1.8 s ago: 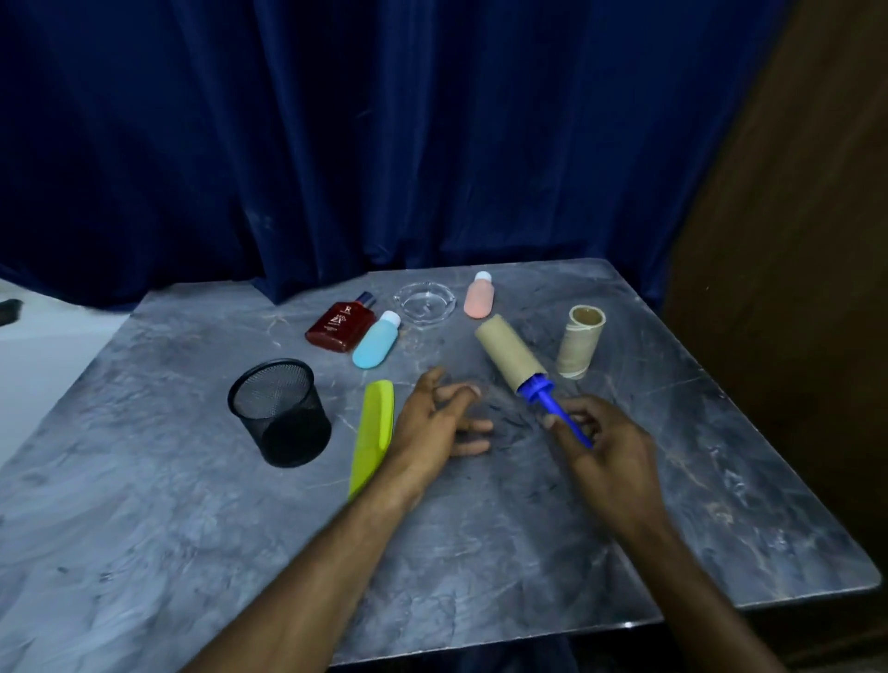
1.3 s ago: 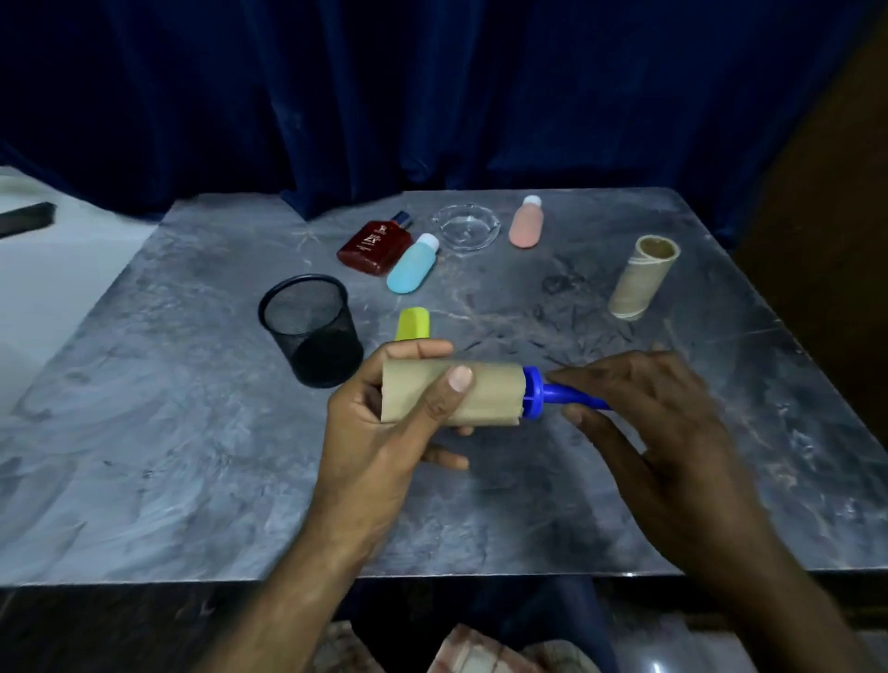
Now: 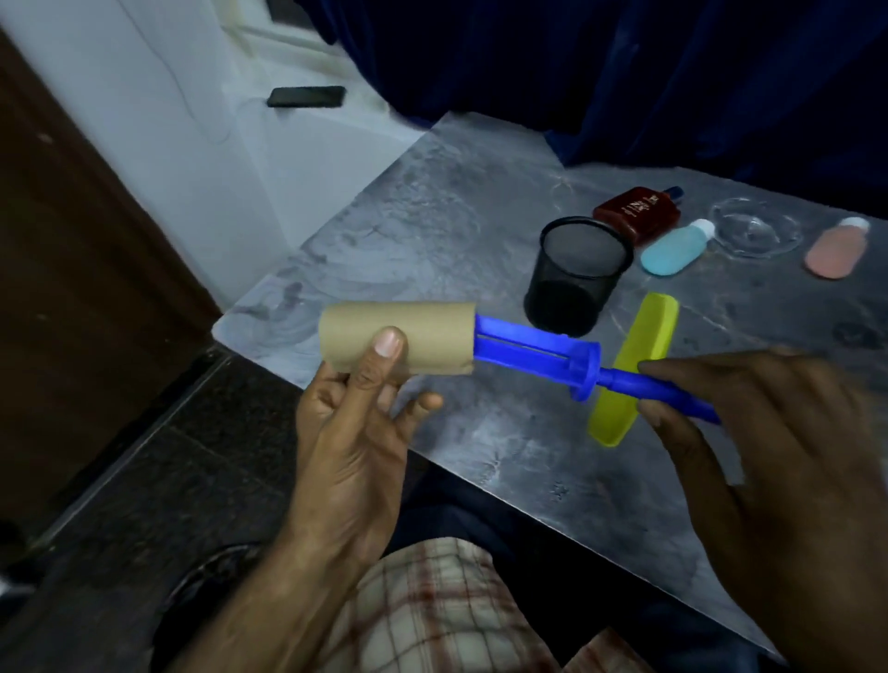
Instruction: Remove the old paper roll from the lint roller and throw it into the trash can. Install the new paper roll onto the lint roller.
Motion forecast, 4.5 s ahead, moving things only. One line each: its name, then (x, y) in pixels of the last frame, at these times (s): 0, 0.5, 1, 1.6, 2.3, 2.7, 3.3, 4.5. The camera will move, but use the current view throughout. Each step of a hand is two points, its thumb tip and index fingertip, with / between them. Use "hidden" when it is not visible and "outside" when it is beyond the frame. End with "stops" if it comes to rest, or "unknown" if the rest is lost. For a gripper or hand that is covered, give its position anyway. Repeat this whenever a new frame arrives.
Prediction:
blue lint roller: hidden hidden (266, 466) (204, 522) hidden hidden outside outside
plain brown cardboard roll: hidden hidden (117, 546) (154, 636) hidden hidden hidden hidden
beige paper roll with white stripes: outside outside outside outside outside outside outside (802, 311)

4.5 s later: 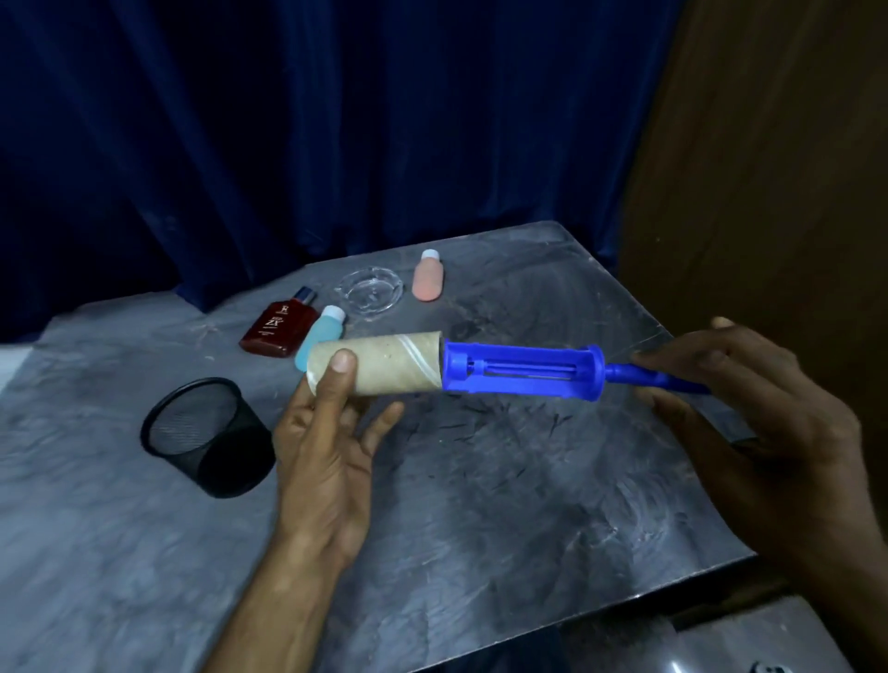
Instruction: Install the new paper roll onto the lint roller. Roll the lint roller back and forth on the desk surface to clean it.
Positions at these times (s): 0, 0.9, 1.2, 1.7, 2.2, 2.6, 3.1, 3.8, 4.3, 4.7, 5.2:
blue lint roller: (588, 373) (501, 379) (452, 400) (469, 404) (488, 375) (481, 385) (489, 373) (518, 365) (621, 349) (608, 350) (518, 361)
beige paper roll with white stripes: (376, 365) (314, 412) (365, 418) (396, 419) (430, 364) (454, 348) (475, 342) (504, 336) (611, 320) (597, 321) (506, 333)
left hand: (340, 353)/(340, 328) (268, 414)/(278, 397) (321, 433)/(320, 411) (367, 444)/(344, 403) (371, 545)/(368, 566) (450, 469)/(425, 397) (476, 418)/(416, 349) stops
right hand: (650, 396)/(642, 365) (541, 394)/(527, 363) (495, 410)/(479, 383) (493, 420)/(471, 390) (504, 393)/(487, 363) (491, 407)/(500, 398) (488, 382)/(509, 378) (517, 369)/(535, 363) (618, 358)/(635, 358) (606, 357)/(624, 360) (514, 364)/(531, 353)

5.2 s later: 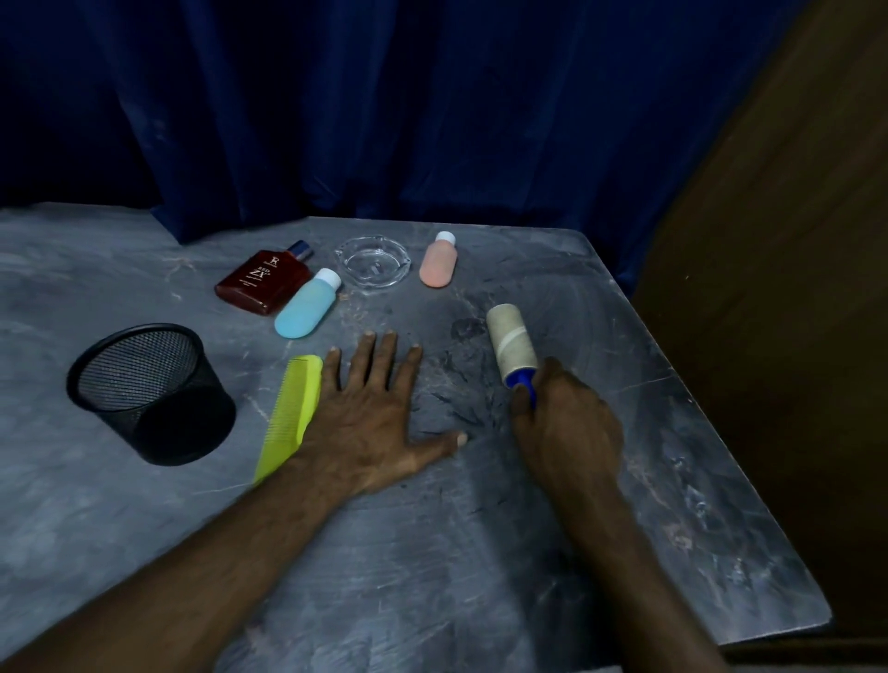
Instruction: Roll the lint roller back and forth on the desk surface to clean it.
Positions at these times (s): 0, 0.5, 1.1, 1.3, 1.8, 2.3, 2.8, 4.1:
blue lint roller: (522, 377) (466, 383) (586, 379) (621, 383) (582, 378) (465, 380) (488, 377) (521, 372)
beige paper roll with white stripes: (511, 341) (452, 345) (576, 345) (613, 349) (573, 343) (454, 342) (475, 341) (511, 336)
right hand: (517, 380)/(537, 371) (465, 384)/(481, 378) (579, 386)/(600, 383) (616, 389)/(632, 395) (576, 388)/(595, 382) (465, 382)/(480, 371) (488, 378)/(505, 373) (518, 374)/(537, 366)

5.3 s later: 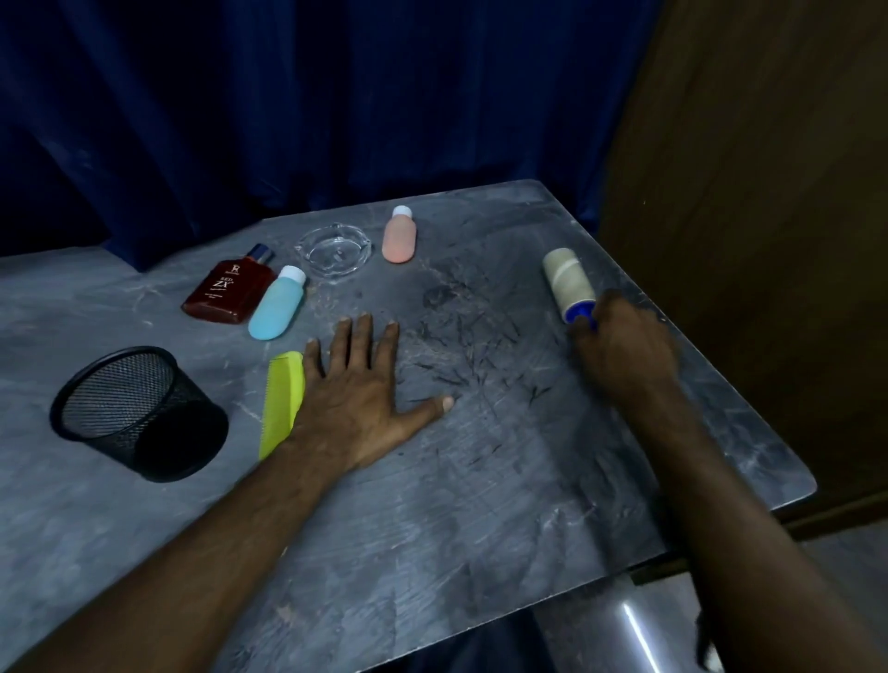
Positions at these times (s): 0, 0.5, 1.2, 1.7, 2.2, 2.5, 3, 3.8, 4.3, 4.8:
blue lint roller: (580, 312) (563, 313) (448, 332) (546, 312) (627, 308) (592, 308) (463, 325) (436, 338) (537, 311) (609, 307)
beige paper roll with white stripes: (569, 280) (552, 281) (434, 300) (533, 280) (617, 276) (582, 276) (449, 292) (418, 305) (521, 280) (596, 275)
right hand: (574, 319)/(594, 315) (559, 320)/(578, 312) (448, 334)/(466, 323) (542, 316)/(564, 311) (624, 316)/(645, 317) (592, 315)/(612, 313) (463, 326)/(481, 318) (439, 340)/(455, 328) (531, 319)/(550, 310) (608, 316)/(630, 311)

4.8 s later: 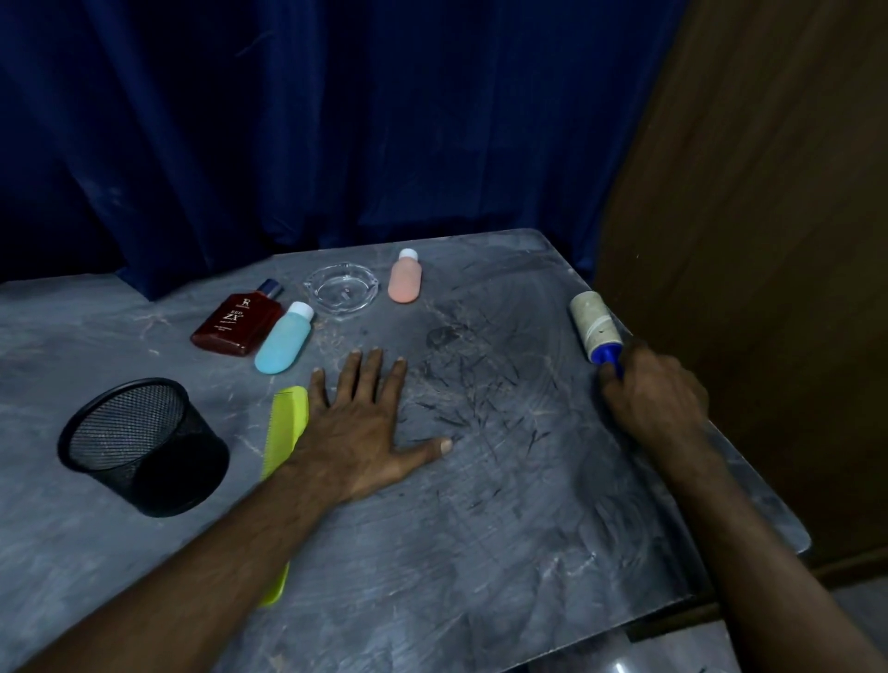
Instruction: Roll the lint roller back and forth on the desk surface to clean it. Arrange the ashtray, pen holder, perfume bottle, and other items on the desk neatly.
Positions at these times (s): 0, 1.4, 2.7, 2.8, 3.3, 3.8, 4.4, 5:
blue lint roller: (606, 355) (471, 371) (396, 384) stops
beige paper roll with white stripes: (594, 323) (452, 337) (376, 347) stops
clear glass ashtray: (341, 289) (341, 289) (341, 289) (341, 289) (340, 289) (336, 268) (101, 217) (42, 389)
left hand: (448, 439)/(401, 355) (443, 438)/(397, 354) (430, 442)/(389, 354) (429, 442)/(388, 354) (433, 445)/(389, 357) (395, 364)/(363, 294) (29, 216)/(35, 220) outside
right hand: (606, 363)/(626, 359) (459, 390)/(500, 380) (358, 259)/(379, 257) (359, 270)/(378, 257) (364, 278)/(375, 279) (366, 264)/(376, 273) (163, 207)/(172, 221) (92, 373)/(117, 362)

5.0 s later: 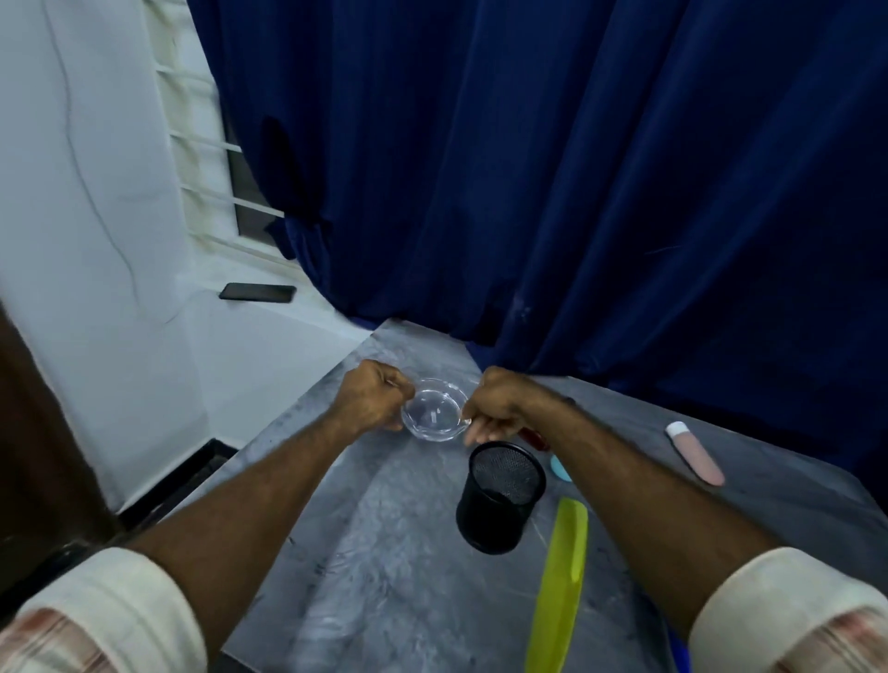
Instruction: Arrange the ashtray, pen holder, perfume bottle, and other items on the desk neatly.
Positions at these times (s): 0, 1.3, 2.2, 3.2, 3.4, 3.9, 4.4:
clear glass ashtray: (436, 409) (435, 430) stops
black mesh pen holder: (499, 497) (499, 497) (426, 484) (409, 485) stops
dark red perfume bottle: (534, 440) (534, 440) (534, 440) (534, 440) (534, 440) (543, 424) (513, 417)
left hand: (405, 396)/(412, 397) (402, 410)/(404, 398) (440, 520)/(412, 439) (405, 497)/(361, 410) (496, 517)/(492, 446) (563, 561)/(555, 499) (536, 478)/(515, 465)
right hand: (466, 415)/(475, 413) (472, 414)/(478, 431) (466, 470)/(461, 448) (513, 435)/(516, 415) (562, 396)/(582, 388) (522, 409)/(554, 388) (503, 421)/(527, 376)

